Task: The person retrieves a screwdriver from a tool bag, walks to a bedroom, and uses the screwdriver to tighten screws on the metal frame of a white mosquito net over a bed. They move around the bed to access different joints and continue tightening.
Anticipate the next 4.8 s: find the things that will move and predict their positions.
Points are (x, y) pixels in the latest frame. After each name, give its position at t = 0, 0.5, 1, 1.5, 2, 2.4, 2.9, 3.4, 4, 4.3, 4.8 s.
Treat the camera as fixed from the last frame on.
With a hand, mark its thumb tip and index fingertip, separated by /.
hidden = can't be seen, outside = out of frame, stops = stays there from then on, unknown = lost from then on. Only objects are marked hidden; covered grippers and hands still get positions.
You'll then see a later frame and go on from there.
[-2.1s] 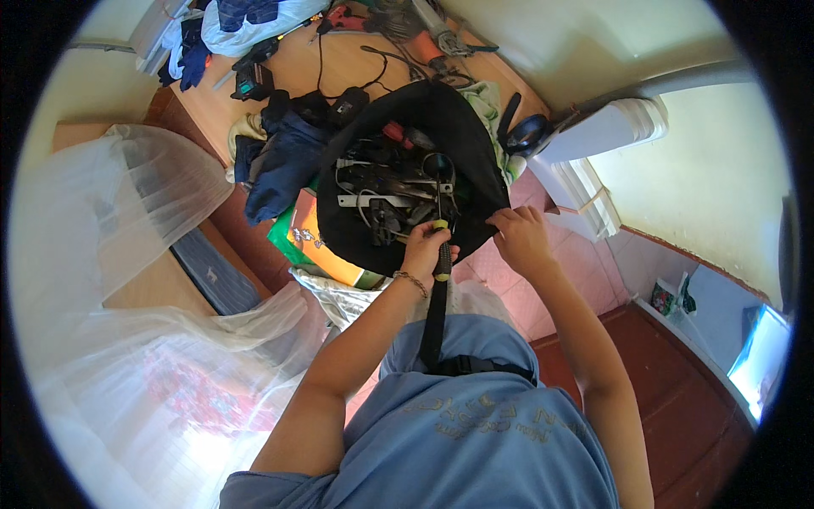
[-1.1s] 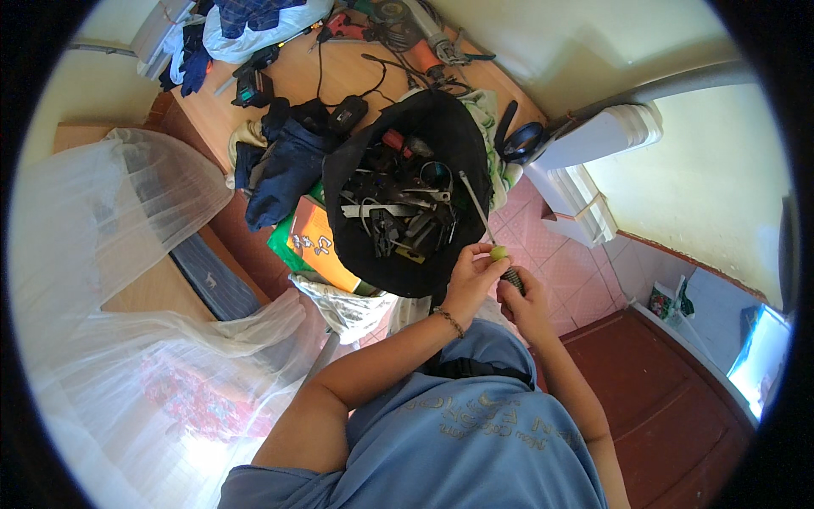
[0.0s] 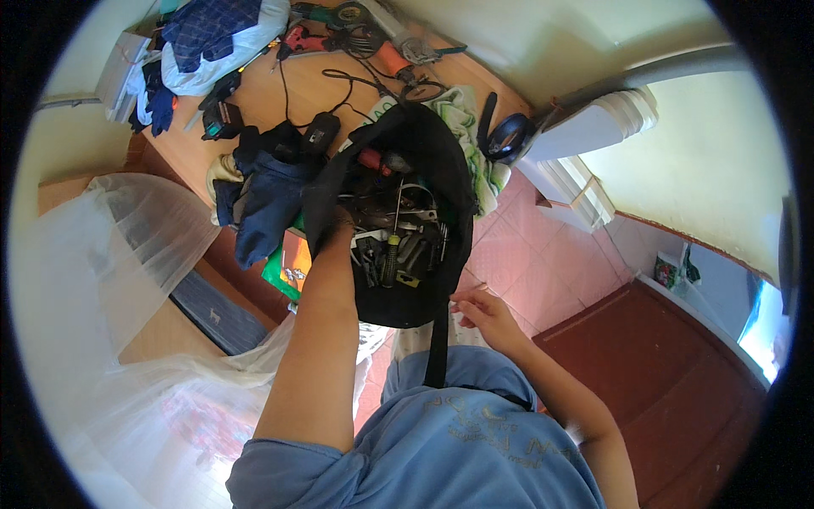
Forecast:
gray and black stubby screwdriver: hidden hidden hidden (345, 208) (551, 314) (631, 371) (680, 360) (699, 353) (690, 353) (708, 338) (707, 344)
left hand: (343, 214)/(330, 210) (346, 219)/(333, 208) (340, 224)/(328, 208) (346, 186)/(352, 195) (558, 323)/(560, 282) (644, 356)/(648, 337) (695, 344)/(692, 344) (712, 338)/(704, 344) (701, 330)/(694, 339) (719, 319)/(715, 326) (717, 326)/(710, 333)
right hand: (461, 303)/(452, 298) (473, 302)/(462, 299) (482, 309)/(472, 305) (485, 314)/(476, 309) (539, 336)/(541, 305) (633, 376)/(612, 377) (681, 362)/(671, 354) (704, 347)/(698, 342) (697, 343)/(691, 346) (705, 345)/(702, 337) (707, 339)/(707, 353)

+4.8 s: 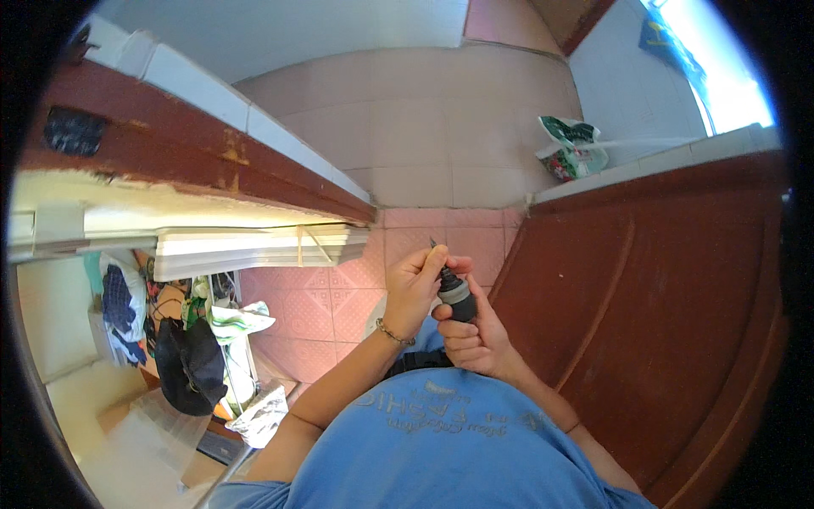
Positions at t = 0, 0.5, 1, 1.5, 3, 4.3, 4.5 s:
gray and black stubby screwdriver: (454, 291) (365, 346) (274, 427) (231, 442) (222, 428) stops
left hand: (441, 248)/(455, 265) (348, 323)/(367, 324) (260, 420)/(275, 416) (226, 434)/(232, 428) (215, 422)/(223, 424) stops
right hand: (471, 275)/(450, 311) (391, 328)/(396, 335) (253, 401)/(256, 404) (213, 427)/(219, 433) (229, 372)/(233, 371) (217, 359)/(215, 343) (220, 365)/(213, 345)

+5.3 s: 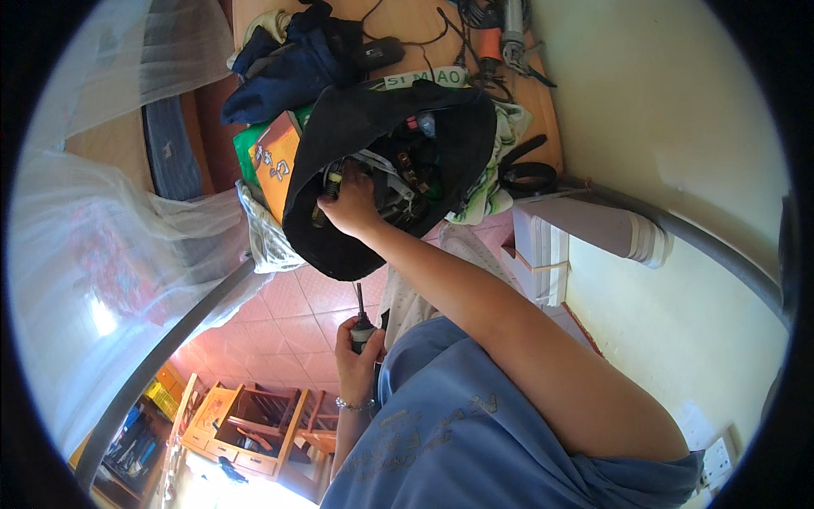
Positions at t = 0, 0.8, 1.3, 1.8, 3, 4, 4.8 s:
green and black long screwdriver: (335, 195) (335, 195) (335, 195) (379, 214) (440, 450) (516, 498) (359, 478)
left hand: (381, 331)/(364, 318) (385, 332)/(370, 322) (382, 334)/(368, 324) (374, 330)/(358, 318) (366, 302)/(389, 286) (508, 391)/(512, 386) (335, 353)/(346, 341)
right hand: (321, 199)/(348, 159) (414, 262)/(433, 253) (364, 200)/(373, 197) (407, 190)/(391, 200) (441, 379)/(419, 371) (508, 439)/(504, 426) (398, 386)/(388, 369)

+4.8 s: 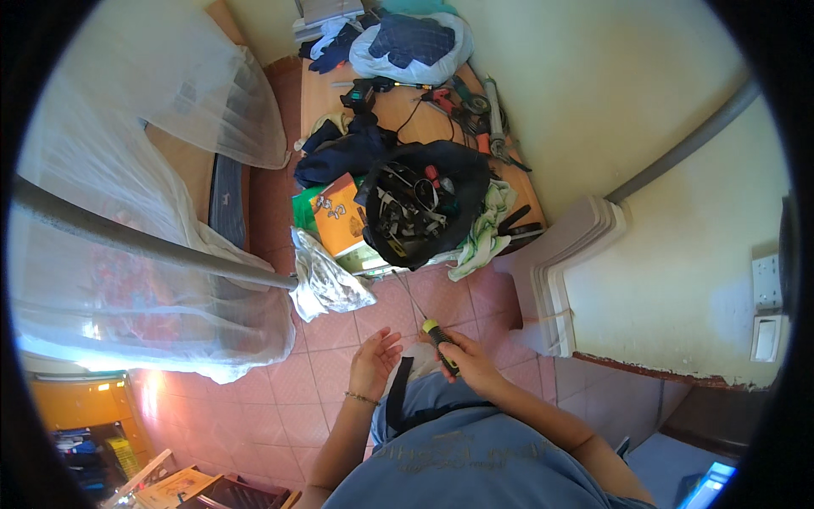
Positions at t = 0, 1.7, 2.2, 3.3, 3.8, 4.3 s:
green and black long screwdriver: (430, 327) (600, 468) (658, 455) (727, 290) (701, 194) (668, 110)
left hand: (377, 336)/(387, 331) (603, 412)/(604, 413) (680, 407)/(678, 410) (714, 254)/(715, 256) (675, 180)/(673, 180) (632, 105)/(632, 106)
right hand: (442, 345)/(430, 338) (597, 474)/(586, 471) (652, 463)/(646, 458) (726, 298)/(720, 297) (702, 199)/(698, 205) (671, 116)/(670, 121)

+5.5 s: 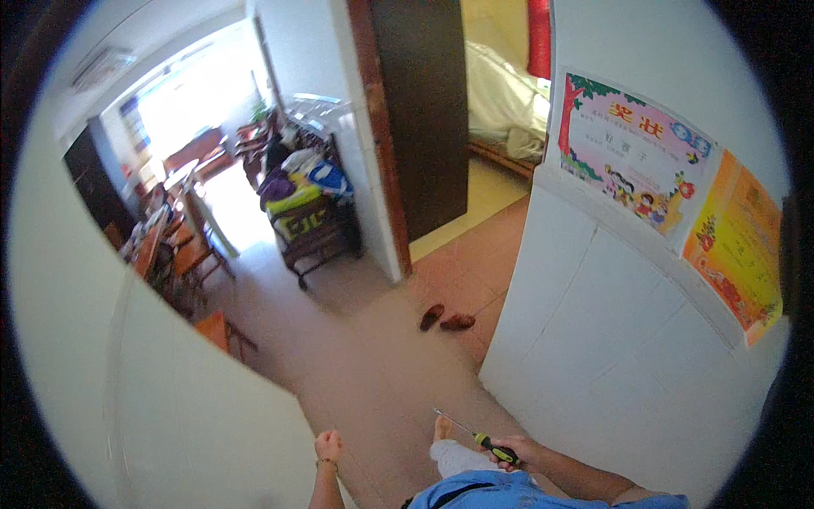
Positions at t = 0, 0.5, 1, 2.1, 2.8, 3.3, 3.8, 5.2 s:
green and black long screwdriver: (482, 440) (409, 274) (441, 207) (532, 99) (515, 72) (507, 63) (499, 52) (496, 46)
white mosquito net with metal frame: hidden (486, 107) (486, 107) (486, 107) (486, 107) (486, 107) (486, 107) (480, 55)
left hand: (336, 434)/(338, 436) (359, 388)/(360, 393) (368, 250)/(369, 253) (485, 143)/(487, 144) (484, 106)/(484, 107) (475, 71)/(473, 71) (484, 56)/(478, 52) (485, 54)/(481, 51)
right hand: (494, 439)/(483, 450) (413, 276)/(410, 286) (442, 208)/(437, 214) (533, 98)/(535, 102) (517, 71)/(517, 75) (508, 62)/(508, 65) (499, 51)/(501, 54) (495, 45)/(499, 46)

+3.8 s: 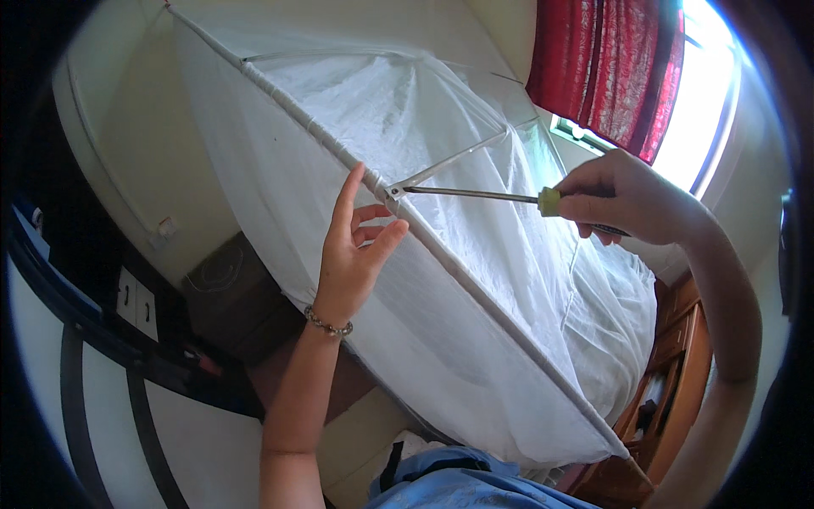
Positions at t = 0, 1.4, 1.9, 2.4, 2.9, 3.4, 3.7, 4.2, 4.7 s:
green and black long screwdriver: (548, 201) (529, 124) (524, 108) (505, 89) (516, 102) (505, 105) (498, 101) (556, 119) (628, 273)
white mosquito net with metal frame: (413, 235) (375, 207) (373, 203) (371, 202) (365, 198) (365, 196) (365, 192) (347, 162) (421, 205)
left hand: (405, 225)/(362, 170) (415, 201)/(391, 149) (415, 205)/(392, 150) (413, 202)/(389, 144) (410, 197)/(385, 140) (409, 201)/(386, 141) (411, 201)/(387, 141) (399, 216)/(386, 168) (349, 246)/(338, 205)
right hand: (559, 205)/(562, 214) (530, 120)/(563, 133) (540, 115)/(528, 99) (532, 95)/(475, 59) (541, 126)/(497, 84) (519, 119)/(496, 104) (514, 102)/(484, 93) (571, 142)/(553, 109) (618, 286)/(620, 258)

